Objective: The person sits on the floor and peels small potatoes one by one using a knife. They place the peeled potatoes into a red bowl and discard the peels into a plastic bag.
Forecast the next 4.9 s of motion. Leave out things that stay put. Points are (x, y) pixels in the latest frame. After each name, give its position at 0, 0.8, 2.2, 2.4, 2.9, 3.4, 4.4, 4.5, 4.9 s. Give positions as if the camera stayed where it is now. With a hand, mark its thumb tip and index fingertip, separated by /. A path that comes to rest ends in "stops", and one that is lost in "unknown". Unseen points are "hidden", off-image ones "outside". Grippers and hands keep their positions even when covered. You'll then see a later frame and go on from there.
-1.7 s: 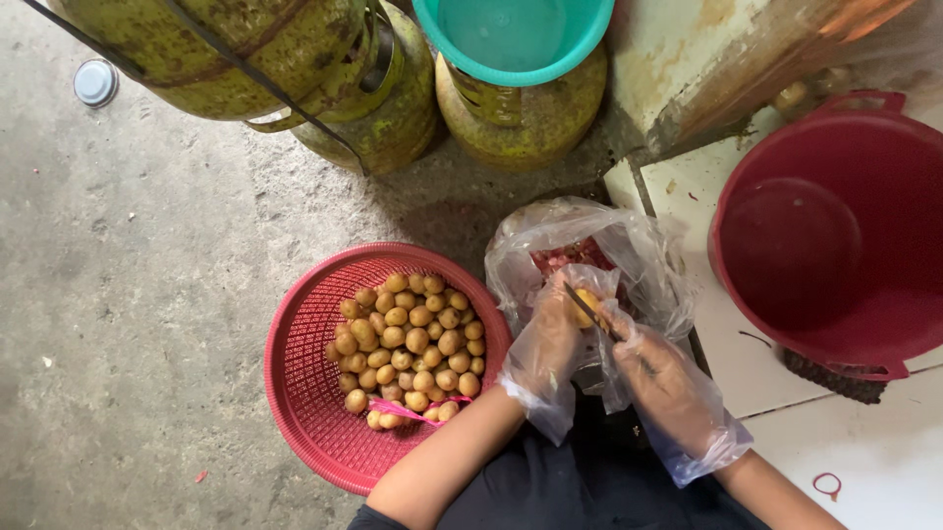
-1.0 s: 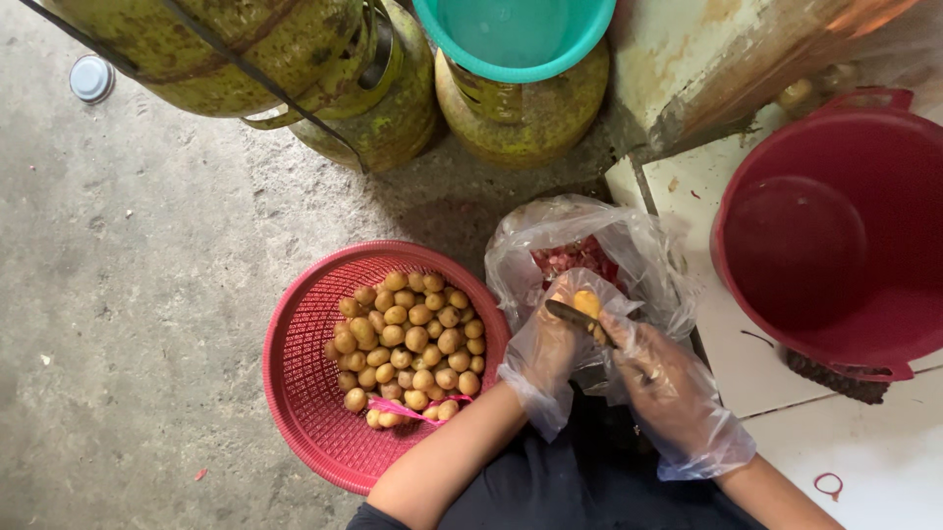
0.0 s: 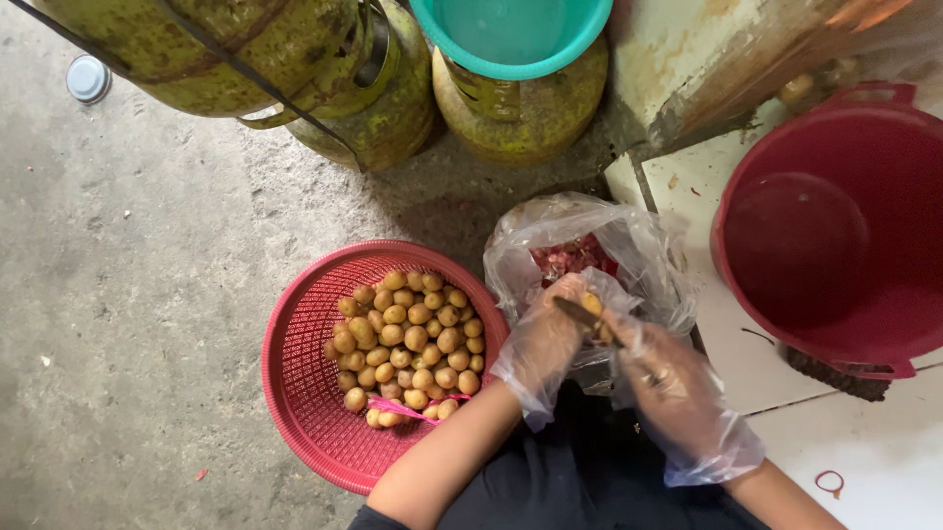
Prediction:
small yellow potato: (591, 305) (595, 299) (591, 318) (590, 307) (598, 322) (606, 325) (599, 302) (595, 302) (590, 301)
small dark-bladed knife: (586, 317) (586, 318) (597, 304) (580, 319) (601, 303) (611, 288) (587, 316) stops
left hand: (584, 298)/(598, 304) (586, 277)/(601, 290) (579, 309)/(587, 292) (575, 300)/(581, 285) (582, 294)/(586, 296) (589, 295)/(600, 307) (590, 298)/(596, 290) (582, 296)/(584, 289) (572, 289)/(584, 287)
right hand: (626, 349)/(624, 322) (624, 356)/(613, 320) (630, 352)/(618, 324) (618, 357)/(615, 331) (632, 347)/(619, 310) (644, 339)/(630, 294) (628, 359)/(635, 326) (626, 361)/(632, 325) (623, 355)/(613, 320)

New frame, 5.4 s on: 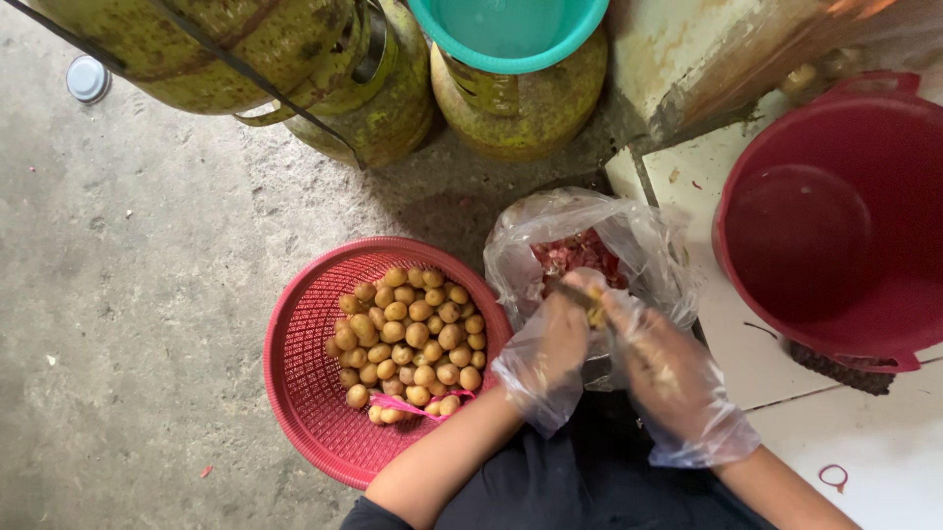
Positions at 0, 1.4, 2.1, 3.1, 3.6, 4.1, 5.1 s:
small yellow potato: (594, 306) (596, 306) (589, 302) (591, 300) (589, 296) (593, 300) (570, 293)
small dark-bladed knife: (582, 299) (591, 307) (586, 319) (580, 310) (591, 309) (581, 308) (623, 287)
left hand: (576, 305)/(568, 281) (584, 301)/(594, 282) (581, 300)/(574, 282) (588, 305)/(596, 290) (574, 303)/(582, 291) (576, 300)/(585, 281) (557, 282)/(580, 280)
right hand: (627, 335)/(608, 294) (627, 349)/(614, 307) (619, 359)/(608, 321) (617, 350)/(615, 321) (625, 350)/(613, 311) (616, 351)/(610, 322) (648, 327)/(629, 276)

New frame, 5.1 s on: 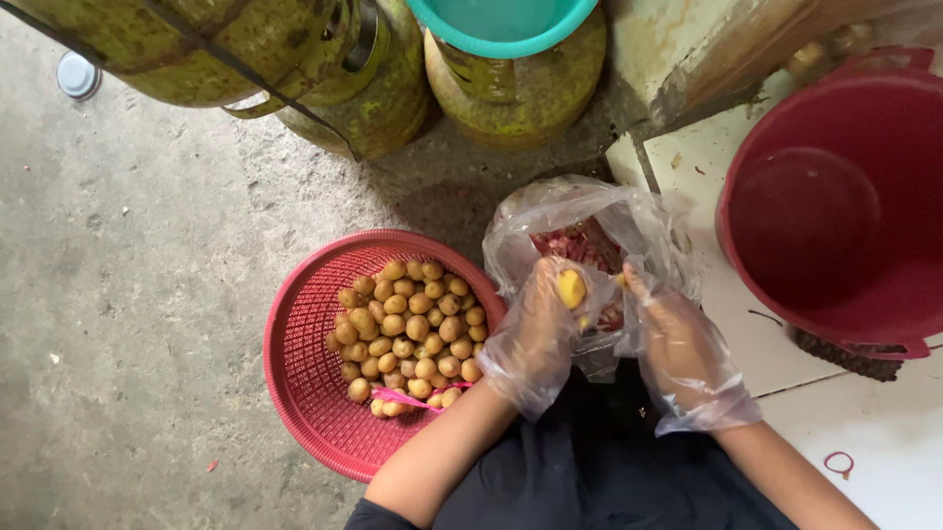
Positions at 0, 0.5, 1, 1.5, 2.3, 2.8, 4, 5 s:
small yellow potato: (570, 287) (548, 284) (612, 325) (677, 339) (663, 336) (670, 415) (657, 346) (698, 353)
small dark-bladed knife: (622, 280) (643, 278) (814, 262) (797, 428) (750, 430) (657, 431) (656, 400) (714, 356)
left hand: (556, 276)/(580, 274) (521, 262)/(565, 273) (624, 297)/(636, 299) (660, 299)/(711, 323) (630, 298)/(686, 291) (666, 405)/(690, 371) (640, 333)/(662, 320) (660, 312)/(699, 317)
right hand: (648, 320)/(629, 269) (686, 305)/(654, 277) (838, 276)/(780, 268) (835, 494)/(782, 406) (800, 512)/(798, 424) (726, 514)/(721, 445) (722, 476)/(722, 414) (760, 447)/(756, 396)

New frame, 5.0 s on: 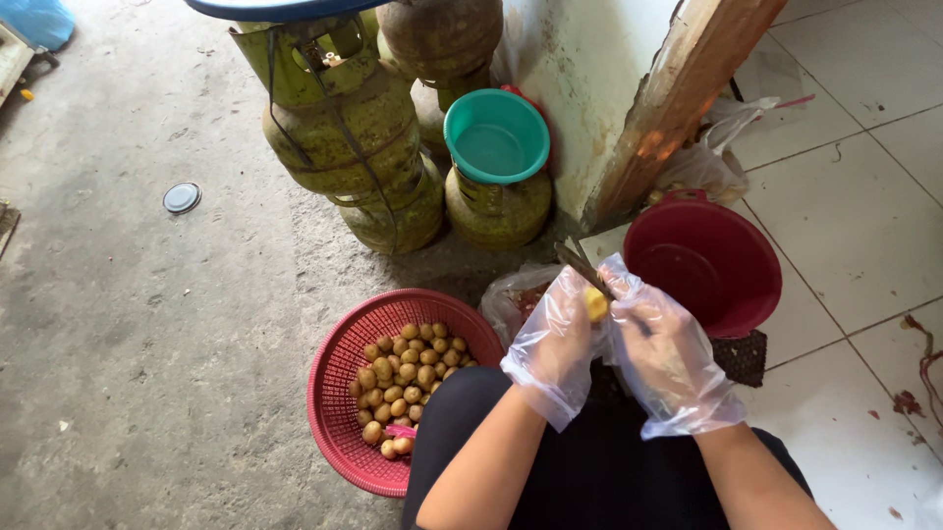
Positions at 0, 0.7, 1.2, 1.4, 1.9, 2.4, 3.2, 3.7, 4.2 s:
small yellow potato: (594, 303) (591, 303) (570, 280) (570, 277) (587, 293) (565, 276) (570, 277) (576, 281) (579, 288)
small dark-bladed knife: (591, 275) (590, 275) (564, 300) (565, 296) (588, 270) (562, 294) (565, 289) (575, 278) (583, 270)
left hand: (573, 279)/(592, 287) (575, 280)/(589, 284) (559, 263)/(574, 273) (548, 259)/(574, 274) (563, 266)/(593, 281) (549, 261)/(570, 272) (554, 268)/(571, 272) stops
right hand: (615, 314)/(611, 295) (613, 315)/(605, 291) (601, 333)/(596, 306) (599, 332)/(595, 311) (616, 315)/(610, 308) (598, 331)/(593, 316) (604, 326)/(599, 313) (609, 320)/(605, 312) (612, 313)/(609, 304)

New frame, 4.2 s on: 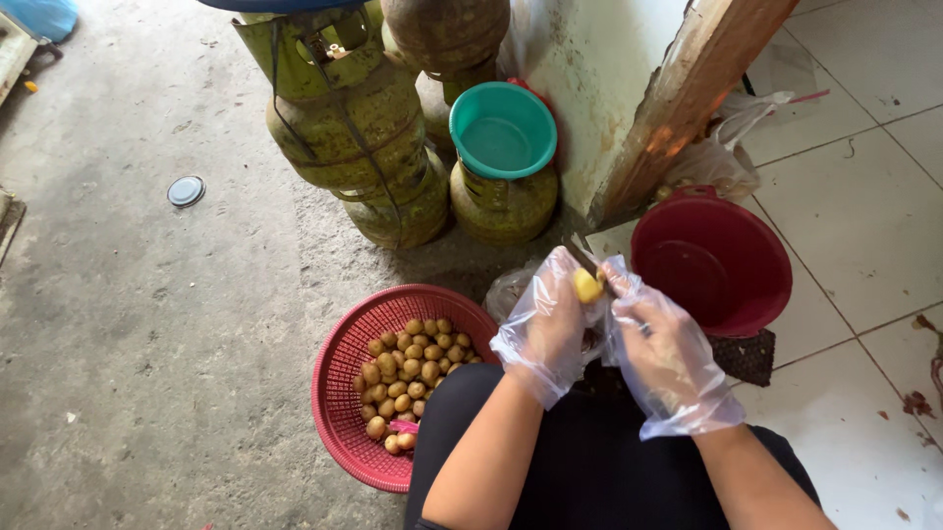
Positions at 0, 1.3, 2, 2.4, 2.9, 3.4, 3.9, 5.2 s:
small yellow potato: (586, 284) (560, 261) (569, 264) (565, 262) (568, 267) (570, 267) (586, 282) (572, 272)
small dark-bladed knife: (591, 266) (613, 249) (568, 284) (564, 284) (564, 281) (571, 280) (588, 265) (570, 284)
left hand: (566, 268)/(584, 263) (534, 240)/(570, 251) (567, 256)/(579, 252) (548, 255)/(571, 253) (564, 261)/(581, 264) (555, 265)/(573, 255) (573, 274)/(585, 258) (574, 268)/(584, 267)
right hand: (620, 311)/(617, 302) (650, 282)/(629, 257) (601, 316)/(590, 284) (598, 316)/(588, 288) (597, 318)/(587, 284) (604, 319)/(601, 295) (616, 307)/(616, 288) (603, 319)/(599, 291)

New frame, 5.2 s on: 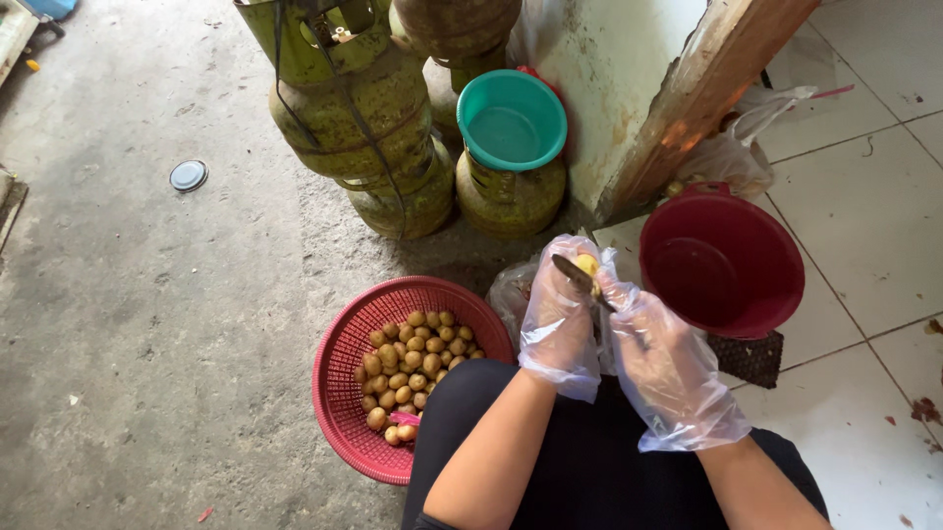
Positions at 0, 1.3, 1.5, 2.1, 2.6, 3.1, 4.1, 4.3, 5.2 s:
small yellow potato: (585, 266) (588, 274) (591, 273) (572, 255) (577, 254) (591, 263) (590, 253) (577, 247) (577, 257)
small dark-bladed knife: (582, 278) (587, 268) (614, 251) (617, 252) (578, 264) (616, 253) (626, 231) (629, 223) (576, 274)
left hand: (588, 263)/(597, 261) (586, 264)/(594, 260) (570, 255)/(593, 253) (556, 238)/(578, 236) (581, 249)/(593, 248) (573, 250)/(601, 250) (572, 240)/(599, 241) (566, 238)/(580, 229) (573, 251)/(592, 253)
right hand: (616, 315)/(612, 287) (621, 314)/(617, 291) (640, 293)/(635, 271) (639, 290)/(636, 281) (612, 311)/(600, 276) (633, 295)/(629, 279) (649, 274)/(635, 249) (652, 271)/(641, 232) (606, 311)/(592, 269)

